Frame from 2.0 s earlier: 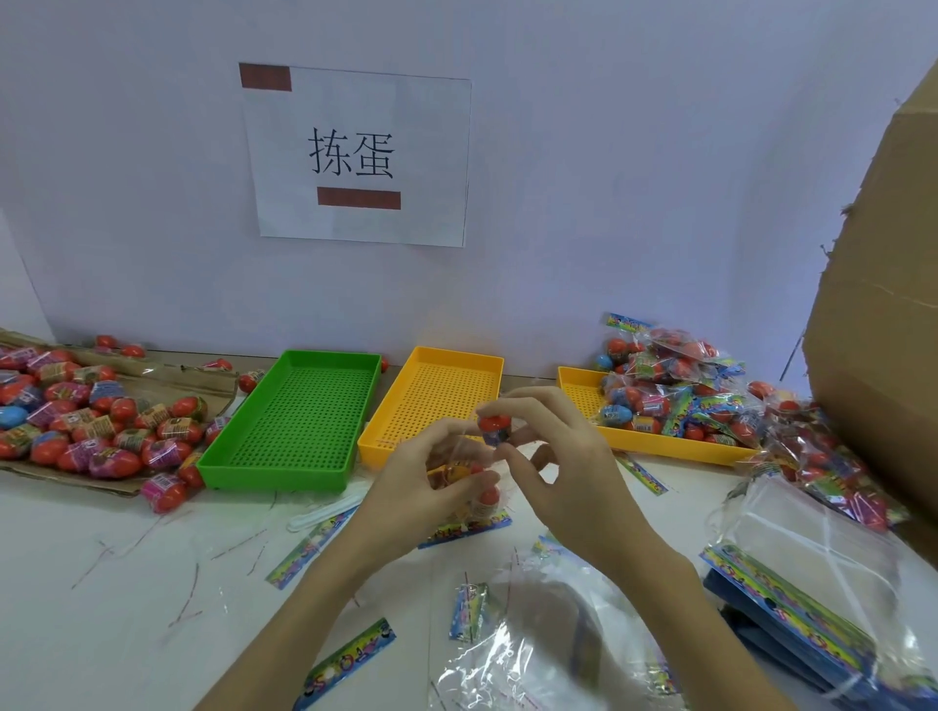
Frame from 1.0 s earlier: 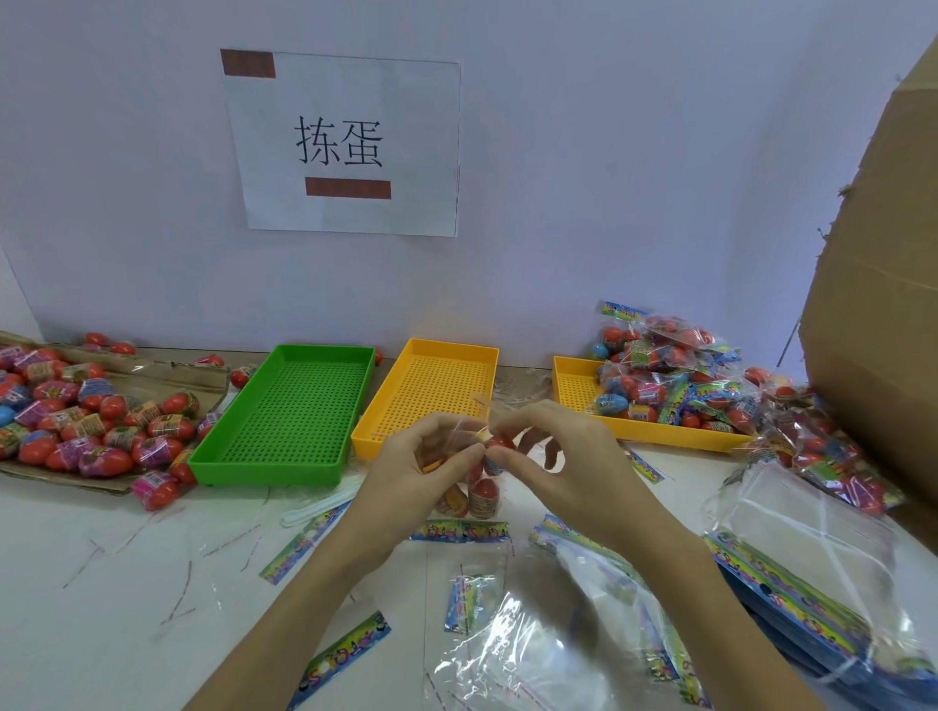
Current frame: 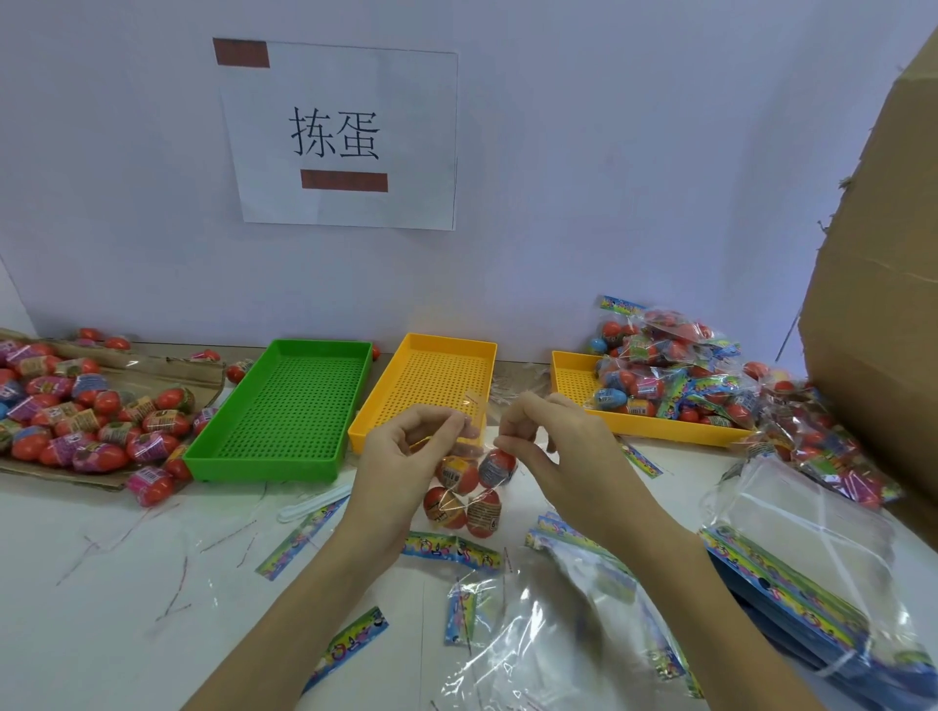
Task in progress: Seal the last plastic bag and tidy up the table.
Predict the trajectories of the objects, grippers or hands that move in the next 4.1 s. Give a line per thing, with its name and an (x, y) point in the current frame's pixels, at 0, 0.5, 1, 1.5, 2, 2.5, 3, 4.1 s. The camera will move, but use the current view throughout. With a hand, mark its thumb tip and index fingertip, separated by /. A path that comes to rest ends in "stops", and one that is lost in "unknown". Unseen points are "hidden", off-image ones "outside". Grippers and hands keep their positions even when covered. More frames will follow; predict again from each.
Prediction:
clear plastic bag of toy eggs with colorful header: (465, 495) (465, 501) (487, 467) (493, 465) (492, 475) (492, 482) (484, 490) (484, 502)
red toy egg with blue wrapper: (497, 468) (496, 463) (526, 431) (524, 441) (512, 446) (507, 465) (499, 470) (505, 484)
left hand: (459, 418)/(464, 424) (462, 424)/(466, 429) (505, 476)/(486, 440) (485, 469)/(490, 457) (494, 435)/(499, 434) (492, 441)/(493, 448) (463, 424)/(473, 432) (473, 437)/(493, 426)
right hand: (504, 439)/(509, 442) (474, 469)/(478, 451) (507, 433)/(507, 425) (506, 458)/(504, 427) (493, 458)/(493, 425) (511, 443)/(506, 449) (506, 446)/(502, 449) (503, 422)/(500, 414)

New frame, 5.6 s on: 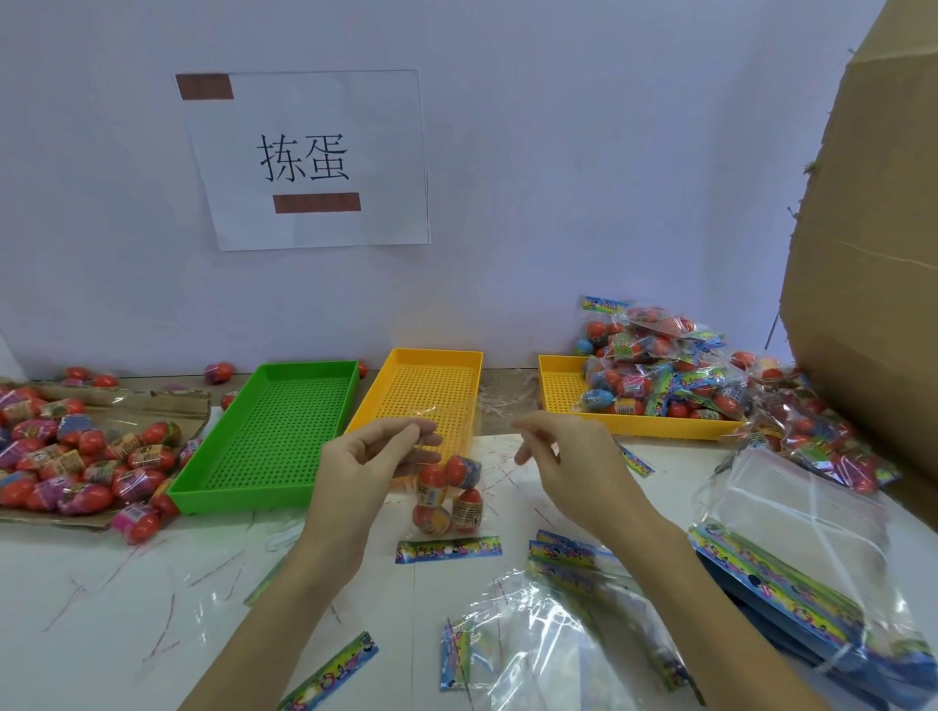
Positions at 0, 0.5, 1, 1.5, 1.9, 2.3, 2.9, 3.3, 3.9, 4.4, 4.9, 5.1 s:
clear plastic bag of toy eggs with colorful header: (448, 495) (455, 498) (461, 509) (472, 509) (468, 507) (471, 513) (467, 495) (471, 483) (452, 473) (479, 477) (466, 412) (462, 412)
red toy egg with blue wrapper: (463, 472) (466, 471) (471, 482) (481, 482) (479, 477) (482, 484) (476, 467) (467, 462) (431, 456) (449, 472) (438, 407) (436, 422)
left hand: (412, 431)/(431, 428) (411, 416)/(435, 426) (432, 452)/(429, 444) (423, 475)/(426, 448) (415, 466)/(425, 453) (409, 470)/(430, 465) (430, 468)/(426, 444) (445, 449)/(436, 432) (422, 427)/(424, 427) (446, 445)/(443, 462) (442, 421)/(445, 414) (468, 452)/(455, 437)
right hand: (528, 430)/(509, 419) (488, 434)/(486, 436) (491, 443)/(487, 444) (509, 449)/(498, 434) (509, 451)/(497, 443) (521, 455)/(499, 456) (499, 454)/(498, 436) (482, 438)/(478, 411) (494, 422)/(483, 439) (507, 410)/(497, 432) (513, 411)/(500, 428) (512, 405)/(500, 424)

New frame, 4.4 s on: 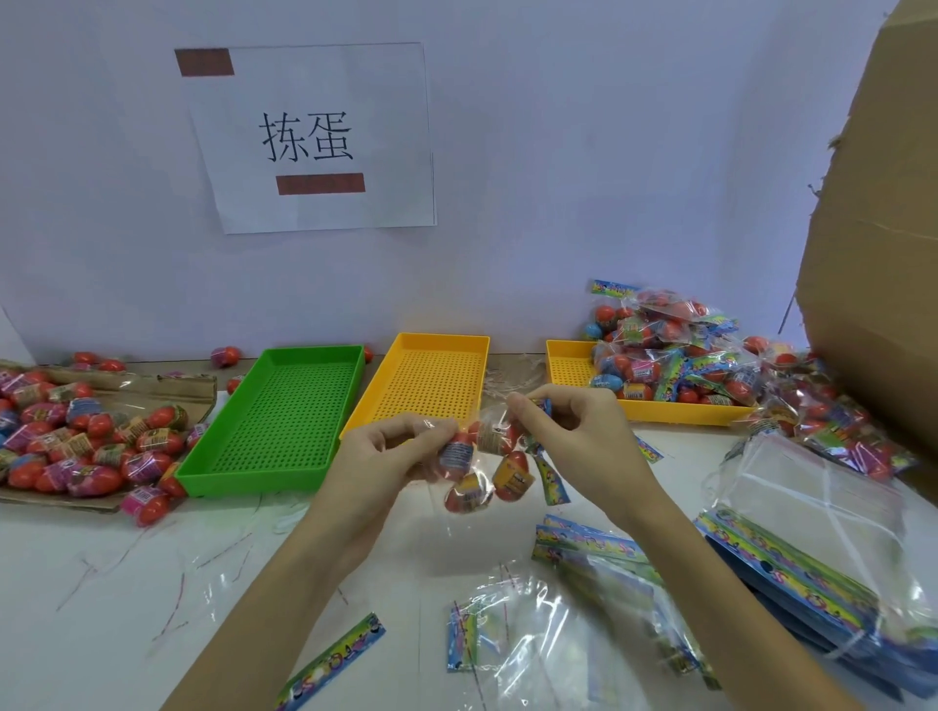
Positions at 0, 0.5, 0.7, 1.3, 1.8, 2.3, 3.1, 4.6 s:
clear plastic bag of toy eggs with colorful header: (487, 462) (473, 396) (470, 396) (473, 397) (463, 394) (514, 417) (485, 407) hidden
red toy egg with blue wrapper: (456, 456) (445, 391) (443, 406) (441, 400) (432, 391) (521, 452) (511, 440) hidden
left hand: (454, 429)/(450, 447) (449, 405)/(452, 398) (475, 436)/(462, 421) (468, 438)/(464, 422) (467, 451)/(452, 413) (424, 445)/(450, 389) (462, 441)/(459, 440) (456, 431)/(460, 415)
right hand: (515, 394)/(505, 416) (521, 396)/(508, 412) (520, 389)/(508, 408) (528, 388)/(525, 425) (523, 388)/(515, 402) (506, 423)/(504, 403) (507, 408)/(494, 405) (573, 411)/(548, 393)

